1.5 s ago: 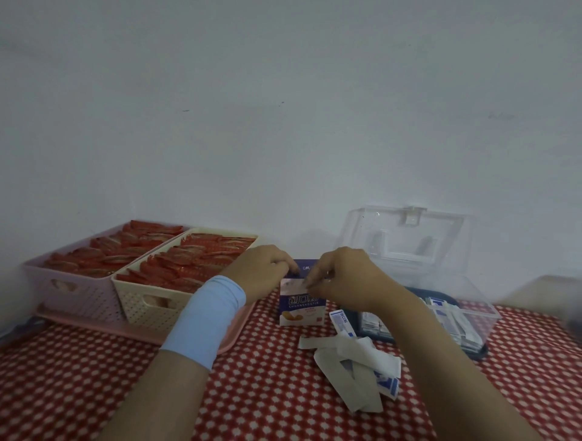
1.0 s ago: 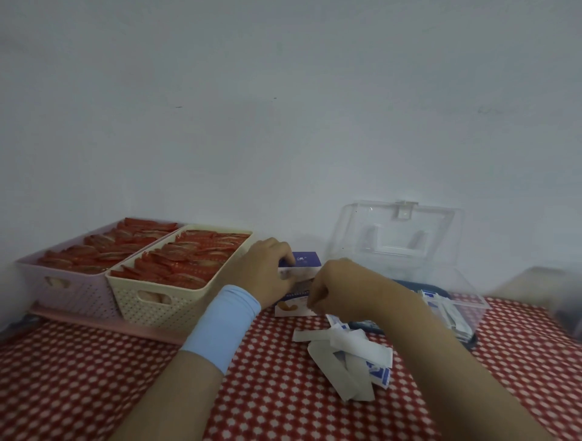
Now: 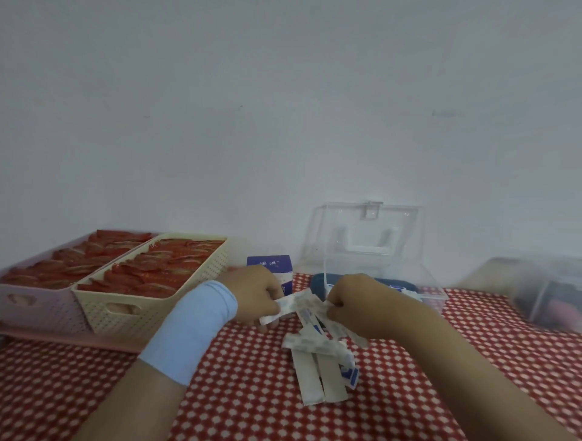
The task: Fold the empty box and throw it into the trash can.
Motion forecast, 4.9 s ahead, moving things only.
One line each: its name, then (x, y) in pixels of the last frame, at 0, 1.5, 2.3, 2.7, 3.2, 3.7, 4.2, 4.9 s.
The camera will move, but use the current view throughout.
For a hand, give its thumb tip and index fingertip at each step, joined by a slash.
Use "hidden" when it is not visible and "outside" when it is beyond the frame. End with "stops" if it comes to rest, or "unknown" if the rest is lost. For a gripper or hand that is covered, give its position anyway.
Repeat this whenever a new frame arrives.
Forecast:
bunch of wrapped bandages: (307, 308) (321, 268) (311, 271) (307, 277) (319, 284) (341, 269) (337, 292) (336, 299)
left hand: (275, 306)/(280, 313) (313, 257)/(336, 267) (307, 264)/(322, 267) (311, 283)/(325, 270) (325, 286)/(334, 279) (326, 248)/(329, 252) (336, 289)/(334, 293) (312, 273)/(326, 276)
right hand: (329, 305)/(340, 321) (313, 253)/(315, 262) (293, 314)/(308, 277) (313, 253)/(309, 226) (324, 269)/(321, 272) (345, 260)/(349, 265) (338, 287)/(343, 290) (352, 259)/(348, 262)

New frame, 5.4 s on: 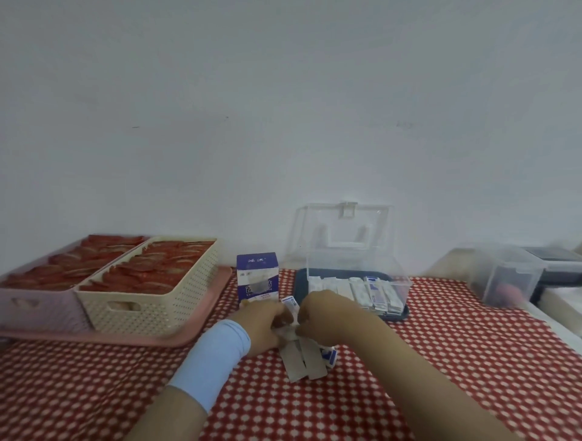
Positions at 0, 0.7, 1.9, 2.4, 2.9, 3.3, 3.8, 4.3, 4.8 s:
bunch of wrapped bandages: (297, 346) (286, 331) (277, 300) (264, 285) (275, 310) (272, 314) (277, 323) (305, 287) (338, 247)
left hand: (287, 339)/(294, 320) (248, 321)/(265, 310) (278, 289)/(278, 280) (275, 280)/(282, 279) (278, 288)/(292, 282) (277, 290)/(289, 280) (290, 302)/(297, 291) (300, 282)/(300, 282) (323, 249)/(317, 258)
right hand: (299, 327)/(303, 321) (295, 308)/(294, 305) (275, 282)/(267, 298) (276, 284)/(279, 310) (269, 347)/(276, 302) (268, 346)/(279, 309) (282, 289)/(280, 293) (311, 267)/(309, 269) (340, 241)/(340, 243)

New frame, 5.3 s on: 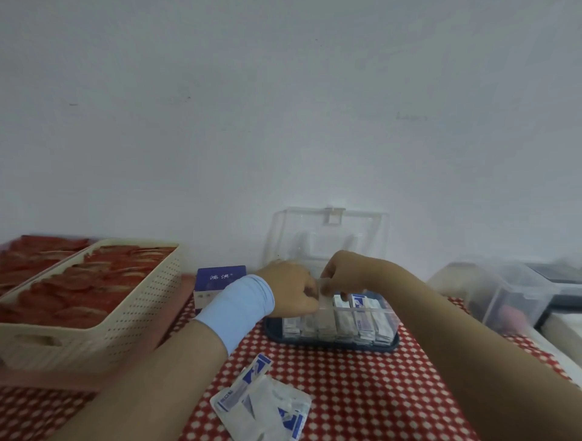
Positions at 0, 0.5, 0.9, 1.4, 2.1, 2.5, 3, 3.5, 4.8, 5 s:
bunch of wrapped bandages: (325, 305) (330, 315) (327, 322) (327, 322) hidden hidden hidden hidden hidden hidden
bunch of blue and white wrapped bandages: (261, 405) (261, 405) (261, 405) (261, 405) (256, 363) (264, 344) (225, 324) (250, 334) (223, 337) (218, 336)
left hand: (316, 302)/(314, 306) (327, 313)/(323, 315) (324, 306)/(327, 305) (261, 367)/(257, 357) (236, 337)/(233, 335) (251, 325)/(265, 328) (218, 322)/(224, 317) (241, 335)/(248, 326) (233, 330)/(239, 332) (227, 329)/(234, 324)
right hand: (325, 290)/(325, 294) (329, 297)/(339, 295) (329, 285)/(326, 291) (258, 386)/(285, 369) (270, 376)/(273, 362) (253, 333)/(257, 326) (209, 440)/(237, 408) (258, 337)/(259, 334) (261, 427)/(257, 407) (259, 393)/(259, 390)

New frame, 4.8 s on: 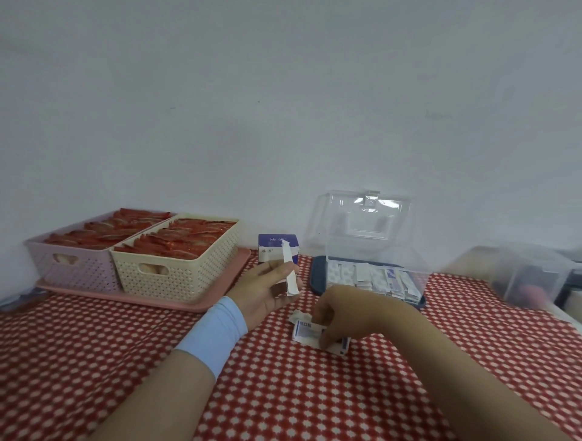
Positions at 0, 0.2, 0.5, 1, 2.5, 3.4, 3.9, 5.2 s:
bunch of blue and white wrapped bandages: (289, 268) (286, 267) (312, 271) (304, 268) (348, 218) (350, 261) (351, 272) (351, 272)
bunch of pale patterned wrapped bandages: (300, 318) (300, 318) (300, 318) (300, 318) (300, 318) (300, 318) (300, 318) (348, 306)
left hand: (295, 267)/(300, 267) (292, 264)/(296, 263) (306, 271)/(315, 268) (301, 261)/(313, 255) (341, 229)/(340, 231) (338, 239)/(345, 247) (352, 267)/(335, 274) (313, 327)/(316, 317)
right hand: (315, 340)/(310, 329) (314, 312)/(314, 310) (309, 273)/(307, 267) (295, 268)/(318, 241) (354, 211)/(353, 215) (349, 257)/(354, 260) (355, 256)/(356, 257) (324, 337)/(329, 318)

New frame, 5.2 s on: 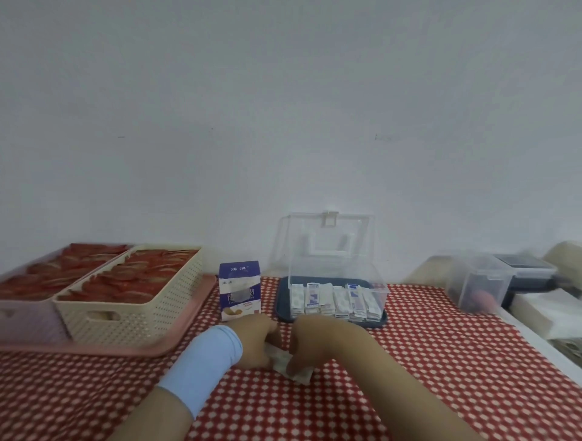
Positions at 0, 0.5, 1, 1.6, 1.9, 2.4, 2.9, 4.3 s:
bunch of pale patterned wrapped bandages: (287, 364) (275, 325) (277, 329) (257, 314) (264, 323) (265, 321) (272, 336) (343, 286)
left hand: (276, 359)/(280, 347) (271, 321)/(275, 308) (273, 321)/(269, 311) (256, 300)/(266, 296) (267, 309)/(281, 304) (266, 307)/(278, 301) (277, 322)/(290, 311) (330, 281)/(313, 294)
right hand: (287, 370)/(293, 347) (275, 334)/(273, 336) (278, 335)/(267, 341) (261, 358)/(269, 326) (256, 361)/(270, 331) (253, 360)/(271, 338) (279, 312)/(270, 305) (344, 273)/(340, 275)

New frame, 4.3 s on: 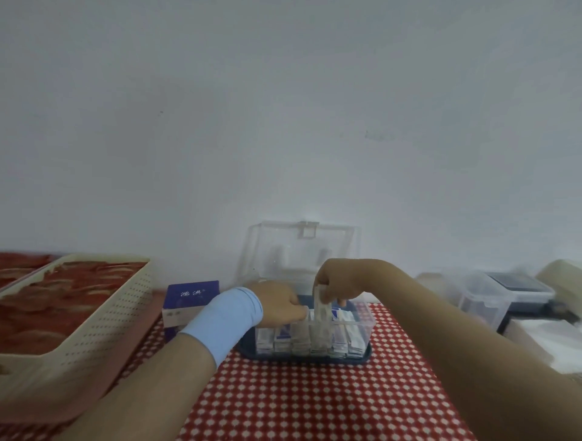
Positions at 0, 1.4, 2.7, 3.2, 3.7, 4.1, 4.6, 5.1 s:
clear plastic case with hinged lid: (306, 288) (306, 288) (306, 288) (309, 291) (314, 316) (311, 322) (301, 326) (324, 311)
bunch of pale patterned wrapped bandages: (322, 314) (333, 326) (319, 330) (319, 330) (319, 330) hidden hidden hidden
left hand: (306, 310)/(284, 325) (328, 338)/(333, 335) (293, 279)/(296, 283) (274, 250)/(259, 222) (288, 296)/(293, 273) (295, 313)/(297, 290) (294, 310)/(295, 294) (193, 280)/(197, 255)
right hand: (323, 296)/(318, 298) (334, 300)/(333, 305) (349, 254)/(332, 258) (363, 245)/(369, 222) (356, 305)/(343, 275) (325, 322)/(317, 285) (307, 321)/(306, 289) (238, 294)/(234, 262)

